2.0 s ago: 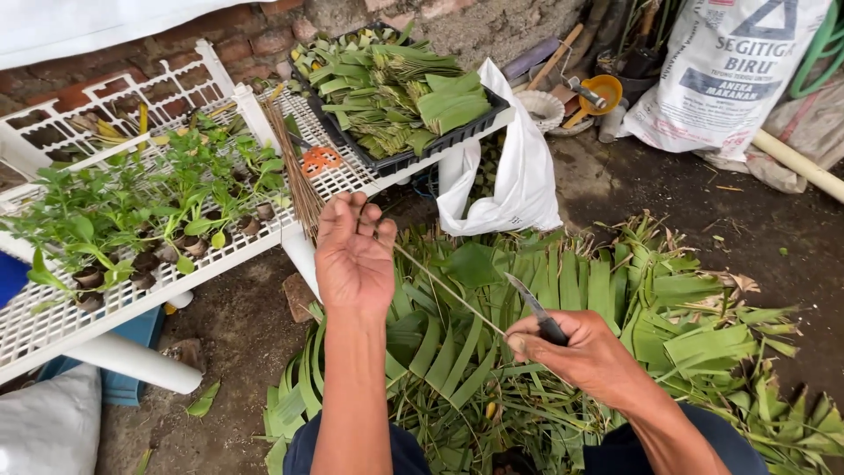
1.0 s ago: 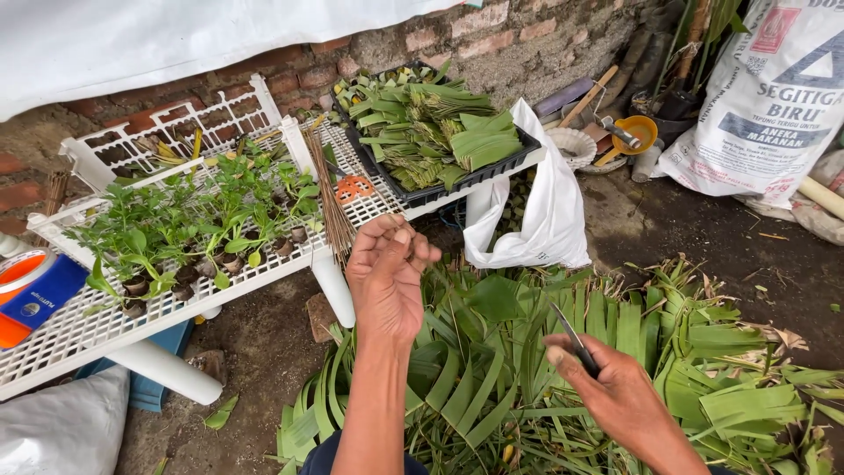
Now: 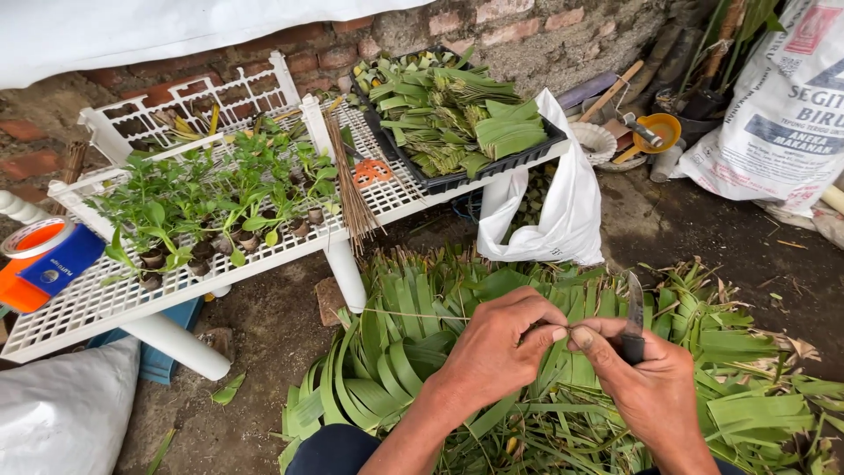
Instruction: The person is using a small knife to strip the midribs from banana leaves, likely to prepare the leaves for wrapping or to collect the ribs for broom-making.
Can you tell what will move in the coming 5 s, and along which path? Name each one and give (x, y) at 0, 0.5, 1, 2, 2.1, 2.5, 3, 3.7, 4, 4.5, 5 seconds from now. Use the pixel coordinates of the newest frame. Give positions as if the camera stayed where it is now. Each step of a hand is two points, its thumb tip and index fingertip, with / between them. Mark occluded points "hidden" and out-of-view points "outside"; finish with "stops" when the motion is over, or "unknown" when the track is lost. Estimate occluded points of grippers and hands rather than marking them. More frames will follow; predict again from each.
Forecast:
small knife with black handle: (633, 325) (629, 328) (625, 329) (569, 333) (569, 333) (569, 334) (570, 339) stops
thin leaf rib: (459, 318) (461, 312) (458, 301) (470, 292) (469, 292) (466, 296) stops
right hand: (583, 339)/(576, 334) (582, 348)/(573, 342) (581, 348)/(570, 340) (579, 362)/(572, 338) (581, 362)/(571, 339) (580, 366)/(573, 343) (577, 369)/(578, 345) (582, 370)/(580, 348) (585, 371)/(581, 350) (576, 369)/(580, 349) (569, 364)/(560, 365)

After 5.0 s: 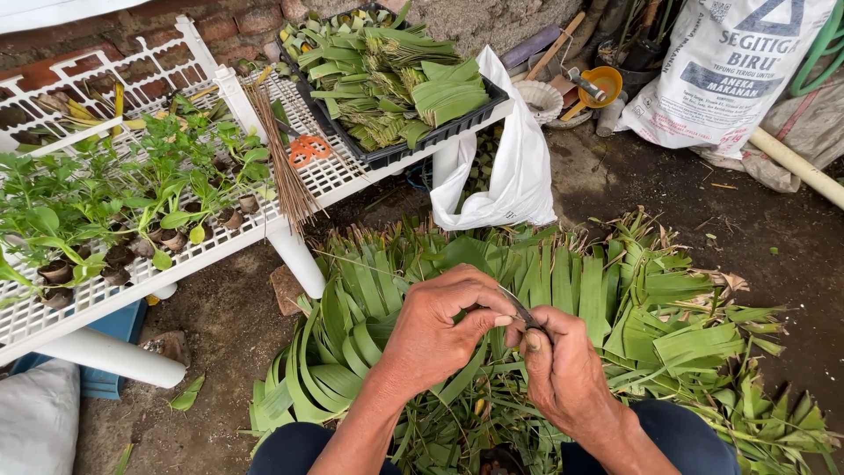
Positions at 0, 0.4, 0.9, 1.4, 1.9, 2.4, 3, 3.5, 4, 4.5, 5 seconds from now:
small knife with black handle: (525, 314) (525, 311) (521, 309) (522, 307) (532, 305) (535, 299) (545, 296) (559, 312) (528, 310) (522, 318) (523, 320)
thin leaf rib: (411, 281) (410, 279) (412, 284) (413, 286) (415, 286) (364, 284) (413, 296) (406, 296) (417, 279) (413, 283) (414, 285)
left hand: (501, 319)/(510, 315) (499, 318)/(509, 314) (497, 318)/(505, 316) (501, 319)/(509, 317) (501, 316)/(508, 313) (487, 310)/(495, 303) (497, 322)/(504, 320) (502, 313)/(502, 307) (503, 325)/(507, 321) stops
right hand: (525, 334)/(516, 336) (527, 333)/(525, 331) (523, 336)/(532, 316) (523, 333)/(533, 316) (531, 328)/(532, 307) (515, 313)/(521, 302) (530, 323)/(527, 335) (576, 316)/(539, 313) (534, 342)/(531, 319) stops

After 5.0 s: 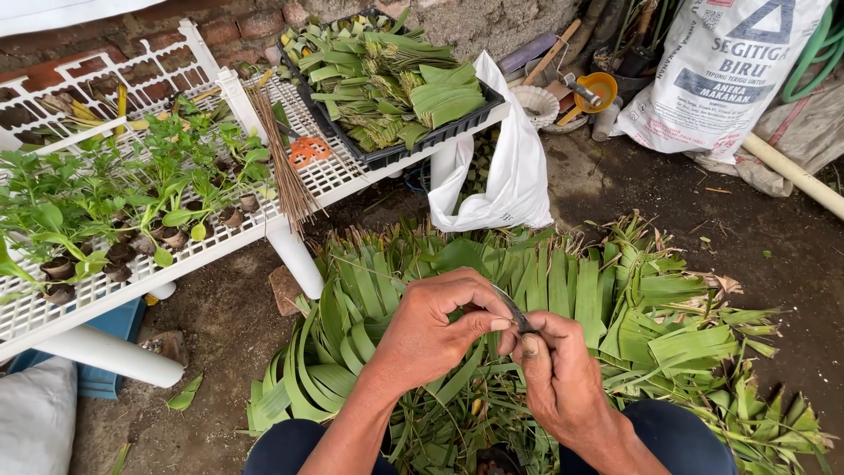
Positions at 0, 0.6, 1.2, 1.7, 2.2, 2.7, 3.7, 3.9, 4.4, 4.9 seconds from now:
small knife with black handle: (518, 318) (512, 321) (505, 320) (514, 311) (525, 300) (537, 298) (499, 307) (513, 301) (497, 299) (495, 301)
thin leaf rib: (411, 284) (410, 284) (412, 285) (412, 286) (419, 296) (458, 302) (538, 310) (541, 309) (514, 283) (522, 284)
left hand: (497, 323)/(503, 321) (493, 325)/(498, 325) (490, 323)/(494, 324) (502, 318)/(503, 320) (494, 313)/(496, 316) (495, 315)/(497, 309) (490, 320)/(492, 319) (480, 315)/(486, 304) (486, 306)/(486, 302) (483, 305)/(481, 301)
right hand: (525, 343)/(528, 320) (513, 345)/(526, 323) (509, 341)/(522, 321) (511, 334)/(525, 317) (523, 329)/(534, 295) (535, 324)/(539, 297) (503, 334)/(508, 296) (517, 332)/(522, 297) (501, 324)/(504, 290) (495, 325)/(497, 292)

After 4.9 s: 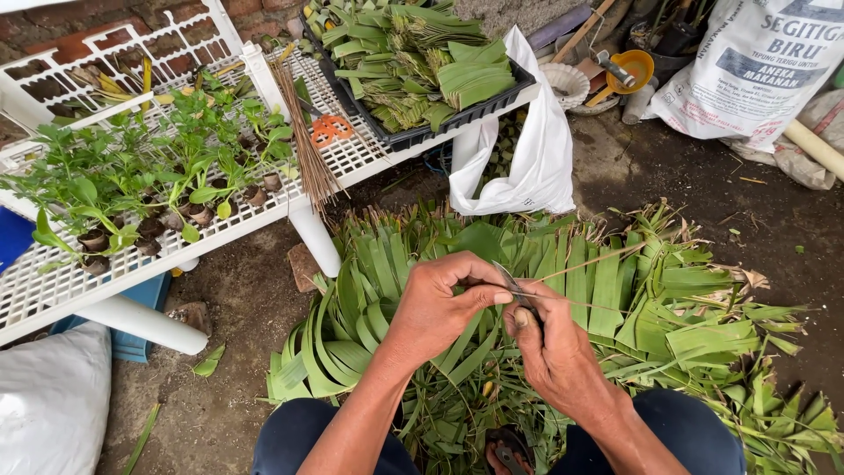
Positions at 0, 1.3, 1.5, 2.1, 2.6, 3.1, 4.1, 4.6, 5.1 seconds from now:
small knife with black handle: (518, 293) (475, 288) (472, 274) (485, 244) (477, 241) hidden hidden hidden hidden
thin leaf rib: (547, 277) (404, 241) (384, 232) (330, 162) hidden hidden hidden hidden hidden
left hand: (507, 297)/(505, 293) (392, 214)/(391, 203) (363, 207)/(362, 200) (304, 155)/(322, 140) (320, 183)/(317, 153) (243, 194)/(230, 181) (208, 211)/(206, 202) stops
right hand: (517, 317)/(521, 283) (458, 319)/(449, 312) (458, 297)/(450, 292) (470, 263)/(461, 257) (456, 246)/(472, 274) (353, 122)/(350, 130) (335, 82)/(338, 86) (340, 91)/(346, 86) (336, 100)/(339, 104)

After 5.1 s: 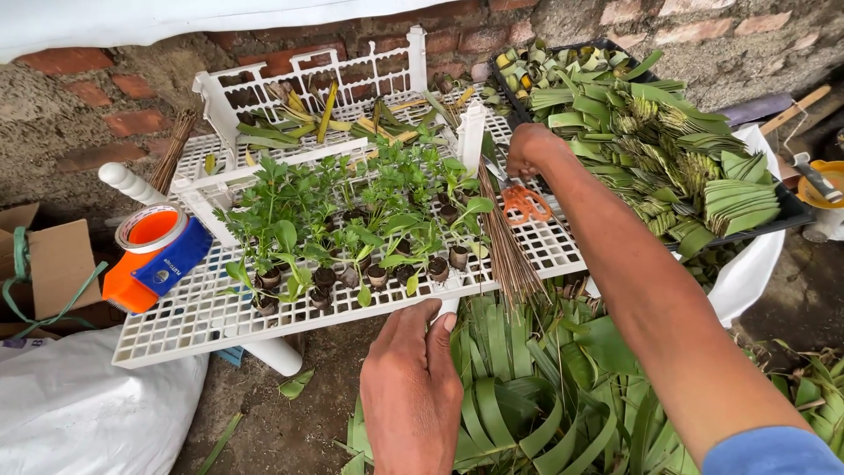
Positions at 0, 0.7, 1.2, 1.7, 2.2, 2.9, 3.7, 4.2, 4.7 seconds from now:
small knife with black handle: hidden (543, 183) (577, 192) (627, 204) outside outside outside hidden hidden
thin leaf rib: hidden hidden hidden (584, 204) outside outside (714, 409) (602, 351) (666, 364)
long thin leaf rib: hidden hidden hidden (570, 187) outside outside outside (585, 252) (552, 224)
left hand: (442, 326)/(436, 309) (455, 320)/(444, 301) (461, 322)/(453, 305) (523, 317)/(509, 298) (817, 405)/(816, 397) outside (715, 346)/(730, 337) (595, 354)/(601, 328) (581, 355)/(591, 329)
right hand: (523, 175)/(526, 181) (558, 211)/(566, 207) (561, 218)/(567, 219) (597, 233)/(606, 239) outside outside outside (601, 193)/(614, 196) (545, 158)/(549, 162)

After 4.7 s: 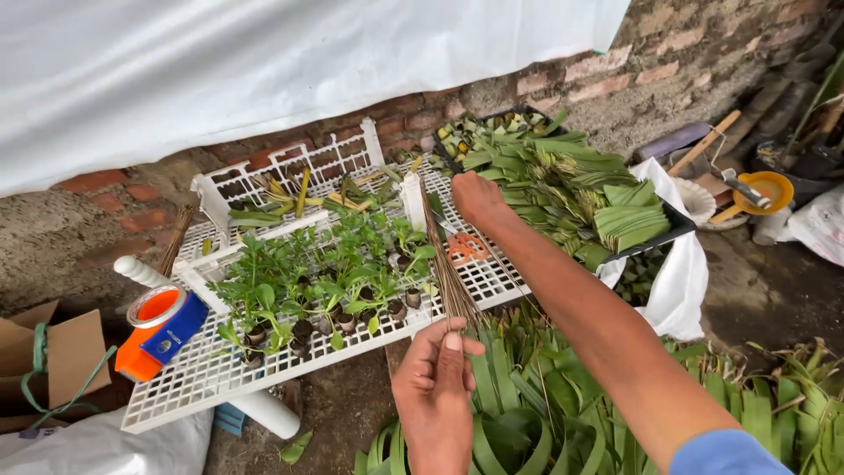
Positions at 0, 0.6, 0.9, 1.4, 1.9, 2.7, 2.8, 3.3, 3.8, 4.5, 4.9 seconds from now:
small knife with black handle: hidden (659, 312) (727, 432) outside outside outside outside outside outside outside outside
thin leaf rib: (519, 341) (578, 345) (546, 427) (580, 474) outside outside outside outside outside outside outside
long thin leaf rib: (491, 251) (524, 278) (553, 301) stops
left hand: (459, 344)/(467, 324) (558, 371)/(565, 354) (622, 421)/(631, 405) (683, 460)/(691, 459) outside outside outside outside outside outside outside
right hand: (464, 197)/(469, 200) (613, 335)/(595, 323) (687, 437)/(672, 417) (716, 465)/(712, 458) outside outside outside outside outside outside outside

